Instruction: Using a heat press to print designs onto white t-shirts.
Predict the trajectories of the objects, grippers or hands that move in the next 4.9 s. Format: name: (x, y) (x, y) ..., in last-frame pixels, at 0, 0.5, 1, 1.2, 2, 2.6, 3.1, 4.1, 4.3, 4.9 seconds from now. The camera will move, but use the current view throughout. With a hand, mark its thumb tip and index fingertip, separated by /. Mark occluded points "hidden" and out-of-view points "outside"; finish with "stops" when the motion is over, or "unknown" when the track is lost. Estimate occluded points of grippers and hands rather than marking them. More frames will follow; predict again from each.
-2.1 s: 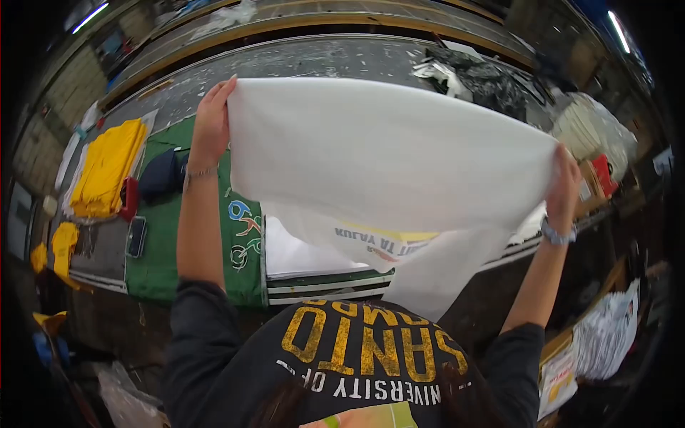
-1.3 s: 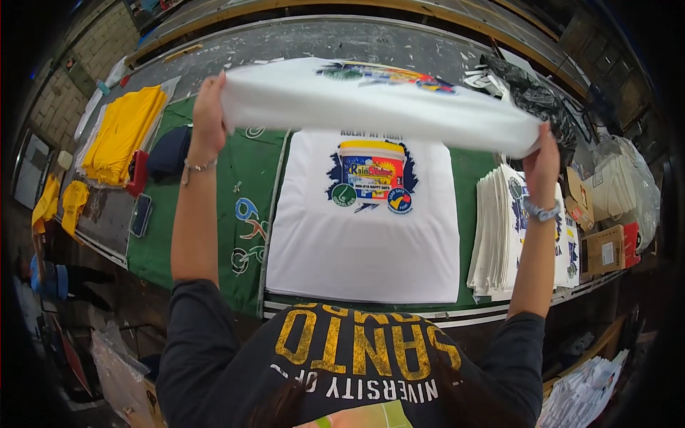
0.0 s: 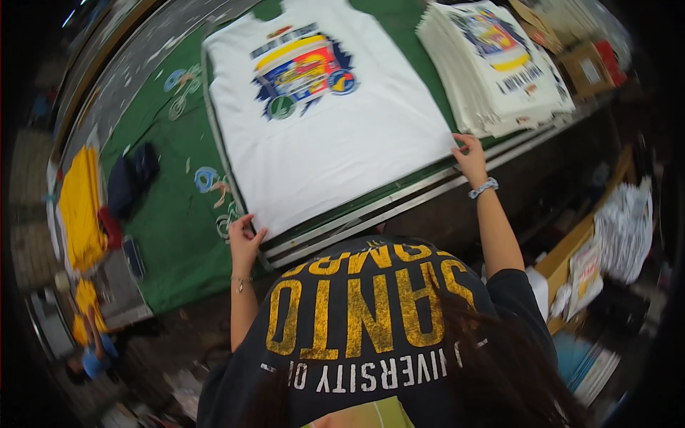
white t-shirt with colorful print: (321, 112) (373, 116) (373, 116) hidden hidden hidden hidden hidden hidden hidden
plain white t-shirt: hidden (501, 340) (501, 340) (501, 340) (555, 352) (532, 392) (504, 355) (512, 364) (538, 398) (559, 419)
left hand: (262, 230)/(251, 216) (403, 186)/(406, 178) (517, 256)/(520, 253) (521, 294)/(522, 292) (516, 326)/(528, 331) (552, 368)/(532, 375) (526, 343)/(517, 335) (530, 343)/(521, 345) (559, 355)/(555, 361) (573, 404)/(570, 410)
right hand: (453, 149)/(455, 136) (509, 277)/(510, 276) (468, 375)/(462, 376) (471, 355)/(459, 359) (523, 354)/(520, 356) outside (420, 387)/(420, 382) (401, 411)/(404, 409) outside outside

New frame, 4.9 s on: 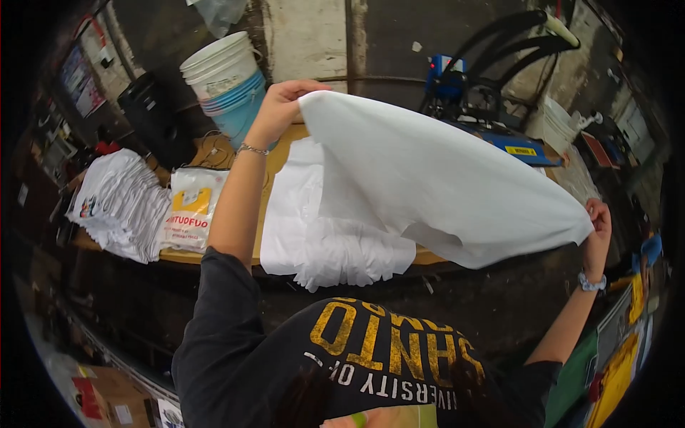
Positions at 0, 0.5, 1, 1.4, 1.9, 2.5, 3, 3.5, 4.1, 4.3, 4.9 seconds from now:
plain white t-shirt: (439, 182) (467, 199) (510, 207) (554, 227) (591, 216) (557, 186) (497, 197) (502, 194) (491, 196) (480, 199) (485, 203)
left hand: (317, 99)/(325, 88) (330, 95)/(336, 99) (361, 90)/(373, 85) (383, 105)/(391, 99) (352, 144)/(357, 139) (379, 210)/(382, 206) (374, 171)/(372, 170) (400, 235)/(400, 242) (385, 136)/(391, 139) (380, 141)/(385, 143) (374, 181)/(379, 184)
right hand: (584, 220)/(591, 218) (596, 231)/(600, 230) (609, 255)/(610, 245) (617, 250)/(617, 240) (593, 234)/(590, 227) (571, 223)/(568, 217) (510, 168)/(508, 168) (512, 226)/(504, 232) (506, 144)/(501, 147) (495, 147)/(490, 149) (493, 177)/(487, 179)

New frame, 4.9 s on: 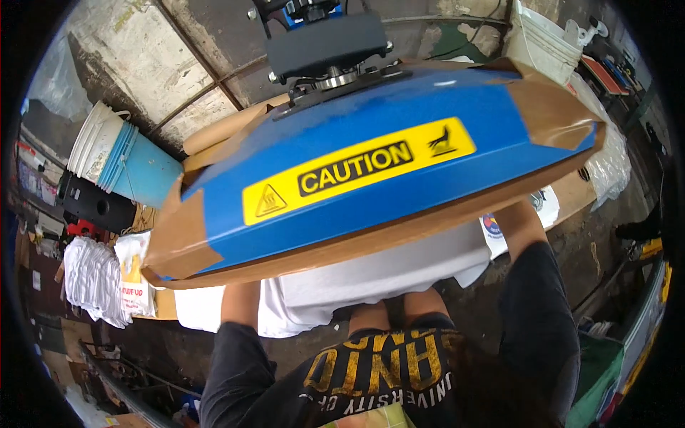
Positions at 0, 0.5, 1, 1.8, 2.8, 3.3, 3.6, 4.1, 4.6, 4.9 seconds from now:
plain white t-shirt: (375, 267) (404, 276) (379, 362) stops
printed transfer sheet: (498, 225) (498, 225) (498, 225) (505, 178) (410, 237) (378, 209) (374, 209) (376, 220) (375, 230) (376, 223)
left hand: (266, 210)/(281, 207) (284, 285)/(296, 283) (315, 331)/(316, 329) (477, 281)/(479, 283) (353, 247)/(331, 253) (315, 224)/(291, 220) (315, 223)/(292, 219) (280, 221)/(270, 232) (265, 252)/(264, 243) (265, 257)/(258, 242)
right hand: (460, 148)/(452, 151) (482, 241)/(482, 246) (465, 240)/(476, 229) (496, 196)/(500, 201) (513, 249)/(518, 252) (462, 215)/(471, 214) (460, 218)/(470, 216) (468, 198)/(480, 200) (496, 186)/(482, 178) (498, 190)/(493, 174)

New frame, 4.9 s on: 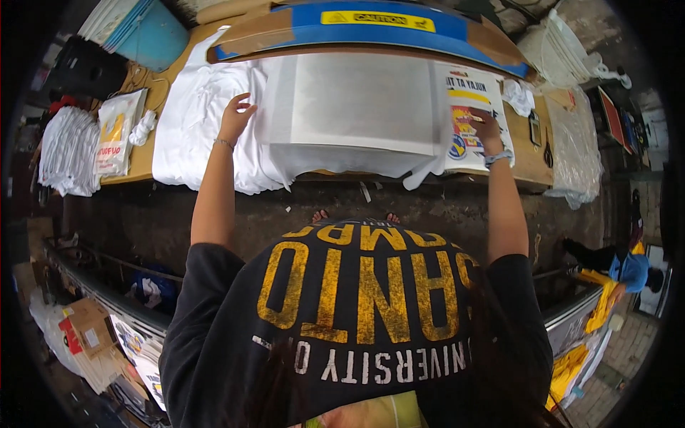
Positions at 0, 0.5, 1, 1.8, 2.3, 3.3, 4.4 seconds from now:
printed transfer sheet: (359, 105) (360, 97) (360, 95) (345, 116) (345, 116) hidden hidden
blue heat press lid with lever handle: (375, 25) (375, 25) (375, 25) (375, 25) (364, 59) (363, 80) (309, 90)
plain white t-shirt: (212, 123) (212, 123) (212, 123) (212, 123) (212, 123) (212, 123) (200, 140)
left hand: (258, 108)/(254, 96) (293, 138)/(292, 119) (294, 137)/(293, 119) (282, 126)/(279, 109) (191, 124)/(177, 86) (269, 136)/(270, 123) (167, 152)/(183, 152)
right hand: (466, 121)/(466, 107) (426, 143)/(426, 127) (426, 143)/(426, 128) unknown

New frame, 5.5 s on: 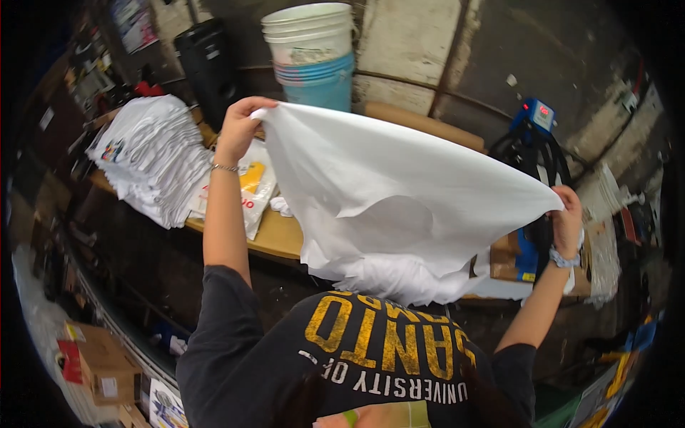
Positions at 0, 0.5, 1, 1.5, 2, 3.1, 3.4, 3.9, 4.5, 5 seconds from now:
blue heat press lid with lever handle: (524, 246) (524, 246) (524, 246) (524, 246) (524, 246) (524, 246) (539, 240) (535, 235) stops
plain white t-shirt: (401, 187) (417, 158) (454, 178) (455, 191) (402, 230) (474, 250) stops
left hand: (265, 118)/(274, 105) (244, 83)/(253, 69) (203, 123)/(207, 112) (220, 120)/(224, 109) (301, 166)/(310, 160) (552, 252)/(554, 250) (562, 278)/(555, 271) (560, 250)/(544, 265) stops
right hand: (554, 198)/(554, 191) (582, 174)/(578, 161) (597, 222)/(599, 206) (602, 226)/(605, 210) (507, 208)/(504, 202) (513, 373)/(512, 373) (526, 411)/(530, 412) (523, 421)/outside unknown

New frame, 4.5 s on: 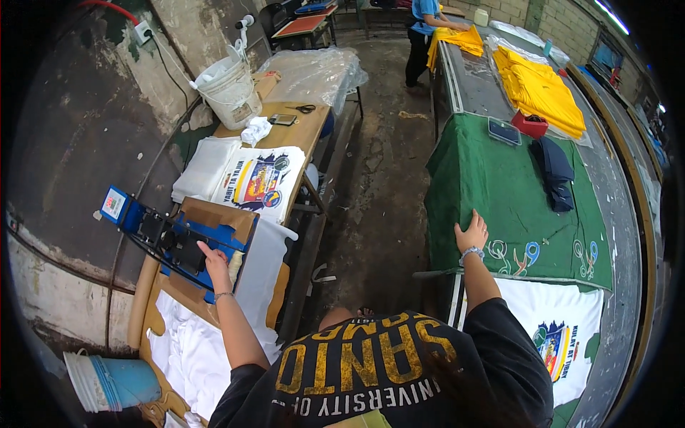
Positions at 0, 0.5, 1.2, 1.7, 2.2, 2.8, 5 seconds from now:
left hand: (200, 242)/(221, 260) (202, 241)/(221, 261) (211, 239)/(227, 260) (225, 243)/(234, 269) (228, 245)/(231, 264) stops

